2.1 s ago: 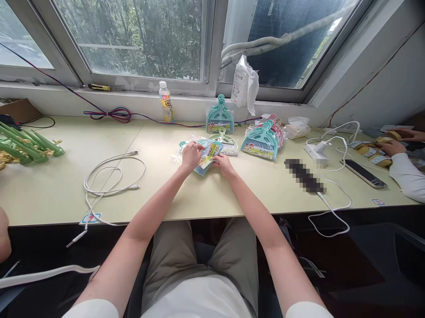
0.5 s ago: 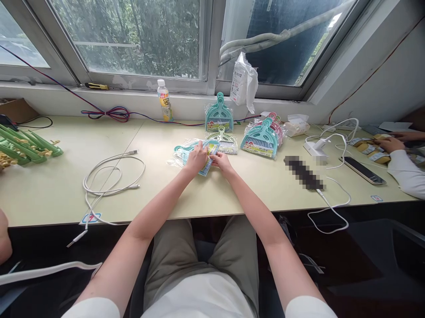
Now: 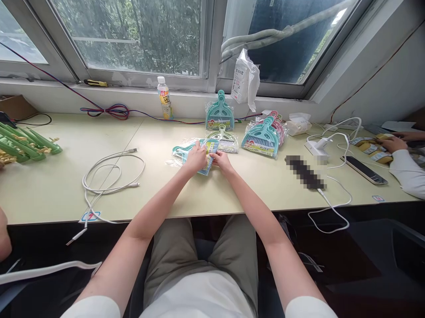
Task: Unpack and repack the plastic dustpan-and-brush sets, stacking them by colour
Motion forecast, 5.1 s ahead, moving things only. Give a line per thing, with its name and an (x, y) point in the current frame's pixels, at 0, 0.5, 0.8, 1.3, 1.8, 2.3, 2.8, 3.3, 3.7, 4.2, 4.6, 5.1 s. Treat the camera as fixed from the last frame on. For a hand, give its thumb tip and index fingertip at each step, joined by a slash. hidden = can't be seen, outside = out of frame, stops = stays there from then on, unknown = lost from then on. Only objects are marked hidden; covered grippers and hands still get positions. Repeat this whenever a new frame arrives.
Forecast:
packaged teal dustpan-and-brush set: (198, 155) (204, 150) (206, 149) (207, 147) (198, 156) (199, 154) (203, 149) (202, 149) (199, 154) (197, 155) (198, 154) (208, 143)
left hand: (203, 155)/(204, 150) (200, 152)/(210, 144) (204, 152)/(206, 154) (208, 154)/(212, 149) (202, 151)/(205, 147) (203, 150)/(205, 146) (202, 151)/(210, 143) (206, 150)/(212, 147) (204, 150)/(207, 147) (201, 149)/(204, 147) (201, 149)/(206, 147) (207, 142)/(202, 126)
right hand: (209, 154)/(208, 153) (213, 151)/(213, 150) (216, 150)/(215, 149) (218, 150)/(217, 148) (208, 156)/(207, 154) (209, 154)/(208, 152) (213, 151)/(213, 149) (213, 151)/(212, 149) (209, 153)/(208, 152) (208, 154)/(207, 152) (209, 153)/(208, 152) (216, 147)/(215, 146)

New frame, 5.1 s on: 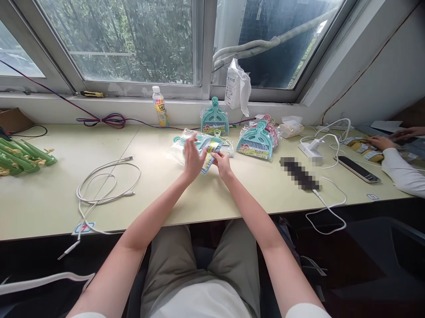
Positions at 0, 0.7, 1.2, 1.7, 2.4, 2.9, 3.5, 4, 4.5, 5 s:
packaged teal dustpan-and-brush set: (203, 148) (209, 141) (210, 139) (210, 139) (207, 142) (200, 147) (202, 148) (215, 138) (237, 156) (254, 141)
left hand: (201, 148)/(196, 132) (208, 147)/(206, 146) (209, 150)/(206, 147) (210, 153)/(207, 147) (201, 153)/(200, 146) (187, 154)/(190, 152) (196, 155)/(199, 156) (212, 162)/(195, 129) unknown
right hand: (211, 152)/(211, 152) (219, 148)/(218, 147) (219, 148)/(219, 146) (218, 148)/(218, 148) (218, 146)/(217, 149) (217, 149)/(215, 151) (217, 151)/(218, 146) (227, 147)/(230, 146) (248, 168)/(253, 163) (265, 153)/(270, 153)

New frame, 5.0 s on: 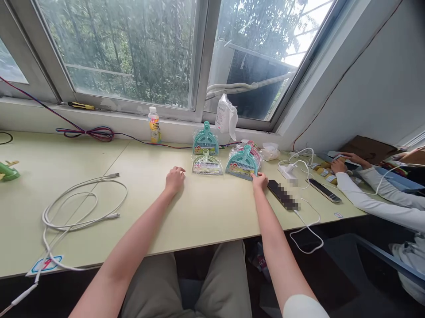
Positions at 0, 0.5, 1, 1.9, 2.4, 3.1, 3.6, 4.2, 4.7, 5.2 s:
packaged teal dustpan-and-brush set: (243, 163) (244, 160) (244, 156) (242, 153) (241, 158) stops
light green dustpan: (207, 164) (207, 164) (207, 164) (207, 164) (207, 164) (199, 166) (188, 161) (191, 158) (195, 161) (192, 168)
green brush with grey bristles: (208, 163) (208, 163) (208, 163) (208, 163) (208, 163) (199, 165) (188, 162) (191, 160) (194, 163) (192, 168)
colourful paper label card: (207, 169) (207, 169) (207, 169) (207, 169) (207, 169) (200, 170) (192, 172) (200, 167) (207, 171) (206, 175)
clear plastic bag: (207, 163) (207, 163) (207, 163) (207, 163) (207, 163) (199, 164) (187, 162) (194, 158) (200, 160) (192, 157)
left hand: (181, 173)/(185, 173) (186, 176)/(188, 169) (189, 179)/(192, 174) (189, 178)/(193, 172) (190, 178)/(192, 170) (182, 160)/(194, 171) (177, 168)/(181, 165) (182, 168)/(187, 164) (188, 169)/(194, 167) (168, 158)/(174, 159)
right hand: (252, 174)/(256, 174) (252, 171)/(257, 172) (252, 166)/(256, 166) (249, 165)/(255, 164) (228, 164)/(226, 164) (204, 171)/(199, 172) (194, 182)/(192, 184) (203, 168)/(205, 169) (206, 167)/(210, 166) (205, 171)/(208, 168)

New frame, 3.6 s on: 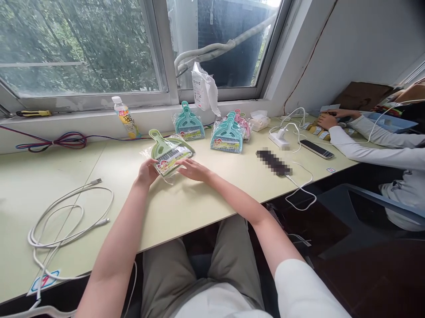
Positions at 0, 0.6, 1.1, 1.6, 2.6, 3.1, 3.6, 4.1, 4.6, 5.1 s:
light green dustpan: (170, 151) (172, 147) (177, 150) (177, 157) (185, 153) (172, 156) (182, 150) (185, 150) (166, 159) (180, 176)
green brush with grey bristles: (170, 152) (173, 149) (177, 152) (177, 157) (185, 153) (173, 156) (185, 150) (188, 150) (204, 153) (215, 169)
colourful paper label card: (174, 162) (180, 156) (186, 159) (186, 163) (195, 159) (221, 161) stops
clear plastic bag: (167, 152) (171, 146) (176, 147) (167, 146) (129, 164) (133, 164) stops
left hand: (158, 161)/(163, 157) (163, 160)/(168, 154) (169, 160)/(176, 156) (147, 152)/(154, 152) (156, 151)/(152, 148) (158, 154)/(154, 150) (180, 157)/(177, 148) (183, 159)/(183, 151) (143, 153)/(151, 156) (167, 163)/(167, 168)
right hand: (179, 172)/(178, 174) (186, 155)/(189, 155) (189, 153)/(193, 151) (188, 157)/(192, 153) (197, 157)/(199, 150) (189, 171)/(186, 158) (185, 159)/(186, 156) (184, 159)/(186, 158) (197, 144)/(199, 148) (209, 161)/(213, 161)

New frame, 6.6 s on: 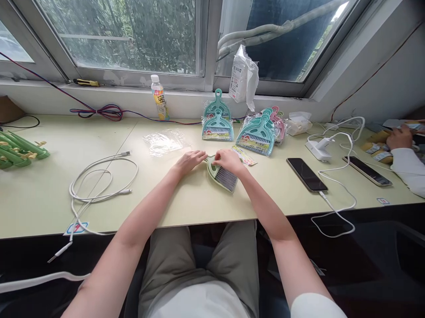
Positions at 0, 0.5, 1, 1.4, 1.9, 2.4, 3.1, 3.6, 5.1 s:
light green dustpan: (222, 173) (222, 171) (223, 168) (222, 164) (214, 156) (192, 140) (205, 148) stops
green brush with grey bristles: (222, 172) (222, 171) (223, 168) (222, 165) (214, 159) (194, 141) (206, 149) (208, 147) (205, 146)
colourful paper label card: (245, 158) (245, 158) (245, 158) (245, 158) (245, 158) (237, 157) (223, 154) (218, 152) (212, 148)
left hand: (199, 159)/(207, 158) (199, 159)/(206, 158) (201, 158)/(209, 157) (200, 159)/(209, 157) (215, 155)/(214, 147) (185, 139)/(187, 139) (208, 151)/(203, 142) (211, 157)/(203, 144) (184, 148)/(183, 138)
right hand: (213, 163)/(216, 162) (214, 162)/(215, 162) (214, 161)/(214, 158) (213, 161)/(212, 161) (218, 146)/(215, 141) unknown

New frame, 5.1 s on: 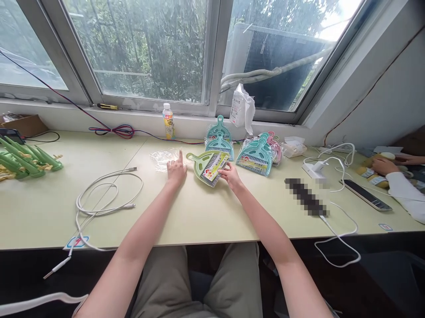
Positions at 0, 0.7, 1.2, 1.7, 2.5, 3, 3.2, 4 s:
clear plastic bag: (166, 160) (182, 154) (186, 140) (190, 142) (201, 150) (204, 151) (204, 151) (209, 154)
left hand: (189, 166)/(188, 157) (176, 164)/(183, 156) (185, 158)/(179, 146) (191, 155)/(191, 153) (203, 162)/(193, 155) (204, 163)/(197, 156) (204, 162)/(196, 156) (211, 171)/(204, 160)

